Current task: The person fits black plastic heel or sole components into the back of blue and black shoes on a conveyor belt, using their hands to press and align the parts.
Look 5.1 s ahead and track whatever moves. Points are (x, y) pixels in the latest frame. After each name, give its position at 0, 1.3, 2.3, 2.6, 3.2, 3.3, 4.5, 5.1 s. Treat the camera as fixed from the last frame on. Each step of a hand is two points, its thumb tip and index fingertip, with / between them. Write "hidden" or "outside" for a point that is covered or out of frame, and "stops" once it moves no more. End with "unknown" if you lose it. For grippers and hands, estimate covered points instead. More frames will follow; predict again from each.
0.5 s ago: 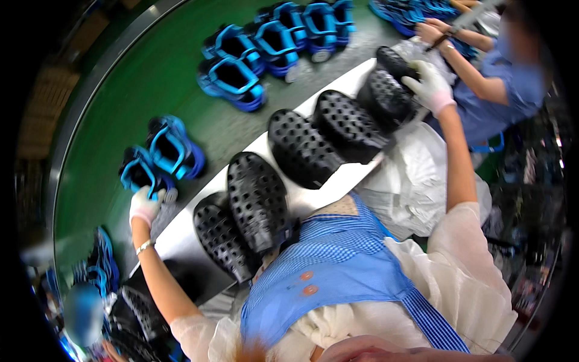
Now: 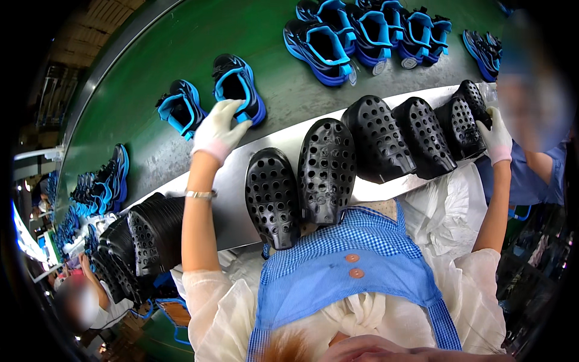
blue and black sneaker: (238, 89) (210, 95) (231, 88) (230, 89) (230, 92) (233, 93) (227, 83) (190, 99)
black perforated plastic insert: (473, 101) (234, 110) hidden hidden hidden hidden hidden hidden
left hand: (247, 119)/(239, 102) (218, 108)/(233, 98) (272, 115)/(263, 113) (272, 112)/(262, 112) (270, 118)/(262, 119) (267, 127)/(259, 125) (236, 129)/(228, 133) (275, 75)/(271, 57)
right hand: (480, 122)/(489, 112) (262, 123)/(278, 97) (246, 96)/(249, 91) (237, 92)/(244, 88) (242, 99)/(250, 93) (256, 99)/(269, 93) (450, 132)/(450, 126) (516, 134)/(515, 131)

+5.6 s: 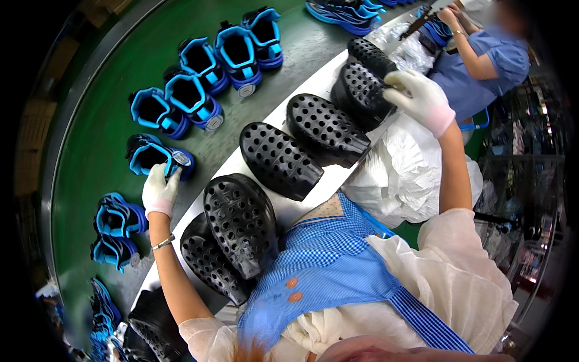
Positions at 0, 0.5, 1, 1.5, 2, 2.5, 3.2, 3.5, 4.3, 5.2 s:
blue and black sneaker: (158, 157) (155, 163) (149, 174) (132, 186) (132, 186) (143, 172) (148, 162) (145, 165) (151, 167) (158, 172)
black perforated plastic insert: (372, 59) (377, 58) (301, 53) (161, 183) (178, 155) hidden hidden hidden hidden hidden
left hand: (178, 170)/(170, 171) (191, 179)/(182, 172) (169, 181)/(155, 164) (111, 219)/(122, 191) (144, 194)/(152, 183) (181, 170)/(176, 170) (191, 162)/(186, 167) (188, 167)/(184, 169) (186, 173)/(180, 175) (158, 167)/(135, 164)
right hand: (392, 92)/(393, 80) (399, 112)/(399, 93) (323, 107)/(317, 74) (166, 227)/(165, 193) (163, 186)/(169, 166) (156, 162)/(160, 152) (168, 158)/(163, 155) (169, 162)/(162, 161) (159, 164)/(166, 150) (299, 104)/(299, 98)

